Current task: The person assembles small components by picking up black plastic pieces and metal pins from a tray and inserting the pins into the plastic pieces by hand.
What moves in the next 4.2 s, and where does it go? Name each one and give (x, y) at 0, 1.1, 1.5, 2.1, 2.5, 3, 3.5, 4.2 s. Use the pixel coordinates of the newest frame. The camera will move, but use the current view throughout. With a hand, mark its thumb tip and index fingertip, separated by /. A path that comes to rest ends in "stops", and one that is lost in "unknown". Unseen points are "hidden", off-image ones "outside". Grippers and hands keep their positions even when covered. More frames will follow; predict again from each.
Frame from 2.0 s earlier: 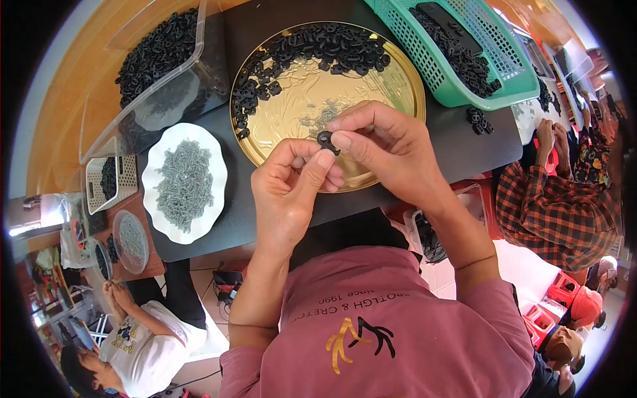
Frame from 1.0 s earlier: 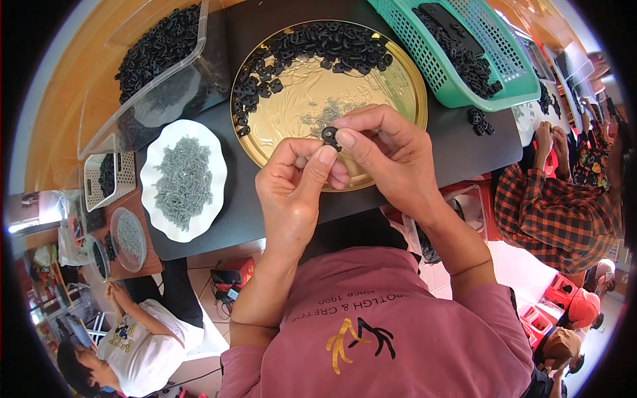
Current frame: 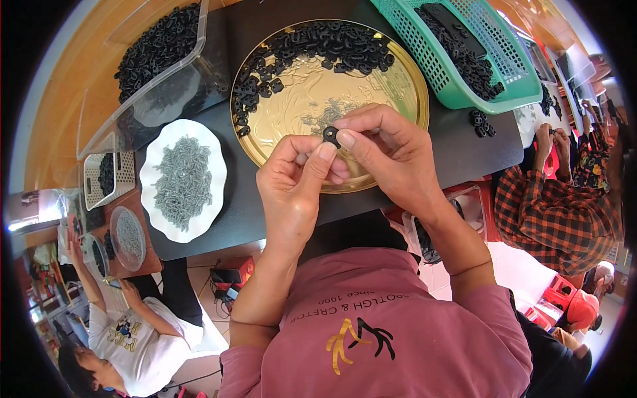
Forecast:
black plastic base piece with holes: (330, 141) (327, 155) (331, 155) (327, 143) (328, 144) stops
rounded black plastic cap: (331, 134) (342, 163) stops
left hand: (327, 147)/(331, 149) (319, 158)/(321, 157) (333, 159)/(334, 157) (323, 146)/(327, 146) (322, 147)/(326, 144) (328, 151)/(328, 149) stops
right hand: (347, 139)/(344, 129) (355, 151)/(352, 146) (352, 160)/(352, 152) (342, 140)/(349, 135) (353, 132)/(351, 129) (345, 144)/(352, 140) stops

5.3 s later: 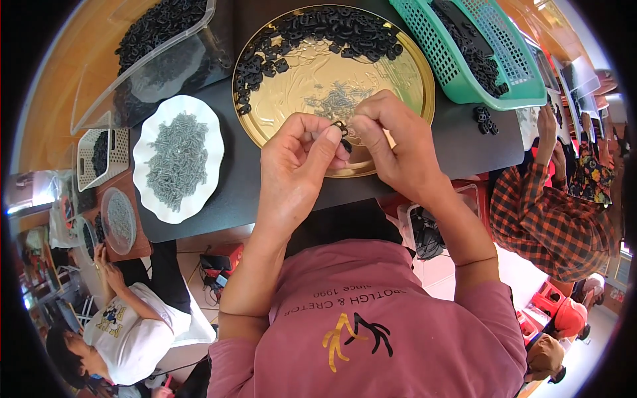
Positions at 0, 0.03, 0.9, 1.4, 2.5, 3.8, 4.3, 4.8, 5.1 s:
black plastic base piece with holes: (339, 127) (338, 127) (342, 131) (341, 131) (342, 132) (338, 132) (337, 127) (338, 116) (338, 107)
left hand: (336, 133)/(335, 132) (336, 133)/(335, 132) (338, 135)/(339, 135) (336, 134)/(337, 134) (337, 137)/(339, 136) (336, 136)/(335, 136) (334, 132)/(335, 134) (333, 116)/(336, 121) (333, 108)/(336, 112)
right hand: (350, 130)/(358, 124) (353, 128)/(361, 122) (355, 127)/(362, 122) (357, 128)/(362, 126) (356, 129)/(360, 127) (350, 132)/(356, 127) (344, 131)/(355, 126) (346, 117)/(356, 112) (350, 107)/(356, 110)

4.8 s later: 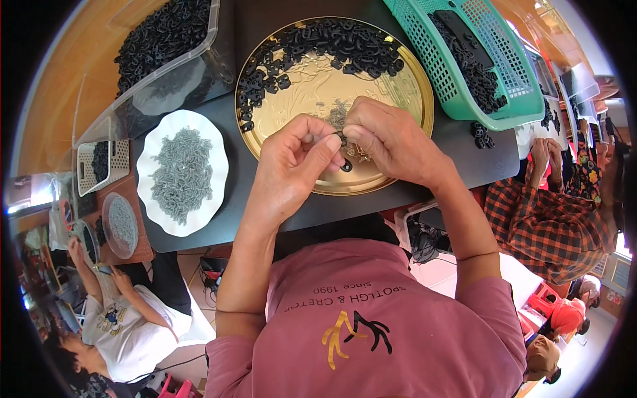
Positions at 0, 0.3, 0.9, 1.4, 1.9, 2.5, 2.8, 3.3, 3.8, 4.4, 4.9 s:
black plastic base piece with holes: (339, 137) (340, 129) (340, 127) (342, 131) (336, 130) (336, 131) (335, 130) (332, 125) (331, 131) stops
right hand: (348, 138)/(357, 133) (351, 129)/(357, 130) (353, 125)/(359, 127) (348, 128)/(353, 129) (347, 125)/(354, 127) (346, 128)/(350, 129) (345, 129)/(351, 126) (339, 126)/(349, 122) (349, 132)/(352, 120) (341, 133)/(345, 129) (352, 139)/(350, 129)

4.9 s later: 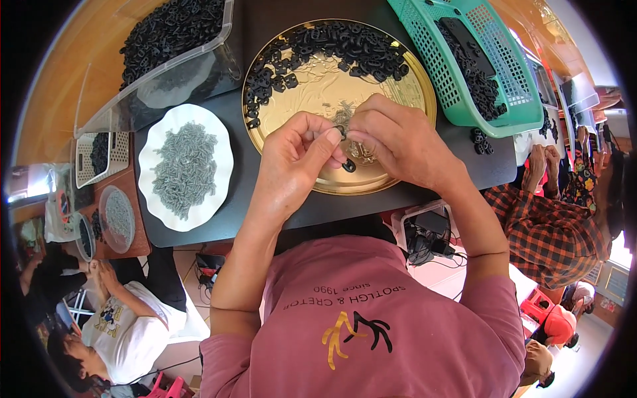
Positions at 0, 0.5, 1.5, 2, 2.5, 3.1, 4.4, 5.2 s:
black plastic base piece with holes: (339, 131) (340, 128) (336, 124) (336, 128) (338, 131) (310, 129) (334, 129) (340, 131)
rounded black plastic cap: (349, 165) (349, 165) (349, 165) (349, 165) (349, 165) (351, 160) (349, 123) (343, 126)
left hand: (335, 132)/(337, 137) (338, 131)/(341, 135) (335, 126)/(337, 130) (331, 130)/(335, 133) (336, 134)/(336, 137) (306, 129)/(307, 132) (329, 131)/(332, 134) (338, 138)/(337, 133)
right hand: (358, 140)/(357, 130) (350, 138)/(352, 136) (350, 131)/(353, 128) (356, 129)/(357, 123) (350, 136)/(354, 132) (355, 162)/(359, 153) (361, 129)/(351, 112) (361, 124)/(351, 113)

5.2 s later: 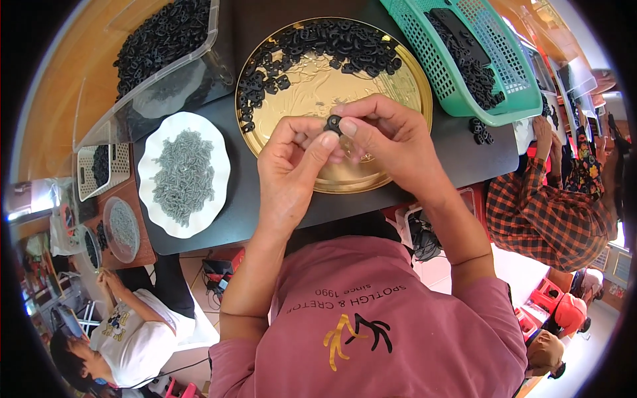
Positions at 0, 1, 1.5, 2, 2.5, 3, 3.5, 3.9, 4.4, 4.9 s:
black plastic base piece with holes: (332, 129) (338, 153) (410, 94) hidden hidden hidden hidden hidden hidden hidden
rounded black plastic cap: (334, 123) (339, 152) (412, 92) hidden hidden hidden hidden hidden hidden hidden
black plastic base piece with holes: hidden hidden hidden (341, 67) (341, 67) (328, 70) (323, 104) (342, 155) (349, 172) (295, 181)
left hand: (330, 136)/(329, 132) (352, 163)/(343, 143) (347, 165)/(338, 132) (335, 165)/(335, 152) (334, 164)/(334, 150) (333, 162)/(333, 148) (307, 133)/(308, 123) (333, 160)/(330, 145) (343, 181)/(342, 167) (296, 190)/(291, 179)
right hand: (353, 121)/(342, 110) (354, 147)/(353, 161) (423, 96)/(417, 96) (394, 80)/(392, 72) (349, 70)/(353, 66) (333, 72)/(338, 69) (333, 101)/(327, 94) (352, 160)/(341, 133) (361, 179)/(355, 167) (354, 150)/(352, 143)

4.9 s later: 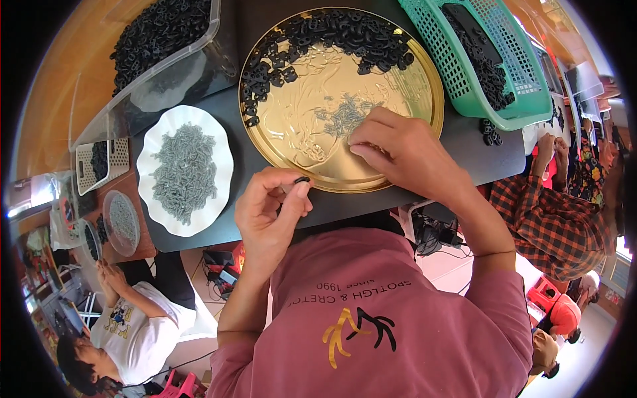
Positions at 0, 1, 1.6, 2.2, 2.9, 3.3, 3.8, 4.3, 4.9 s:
black plastic base piece with holes: (302, 180) (305, 166) (335, 143) (344, 141) (346, 143) (344, 131) (348, 140) (347, 134) (338, 133)
left hand: (303, 189)/(298, 178) (300, 171)/(301, 165) (328, 147)/(329, 140) (339, 149)/(338, 141) (345, 151)/(342, 145) (339, 137)/(341, 134) (344, 144)/(345, 141) (346, 140)/(345, 139) (339, 141)/(338, 140)
right hand: (363, 148)/(362, 141) (353, 146)/(351, 139) (361, 135)/(349, 128) (363, 133)/(355, 130) (355, 140)/(358, 139) (360, 128)/(360, 128) (364, 138)/(365, 132) (361, 136)/(364, 135) (350, 139)/(353, 136)

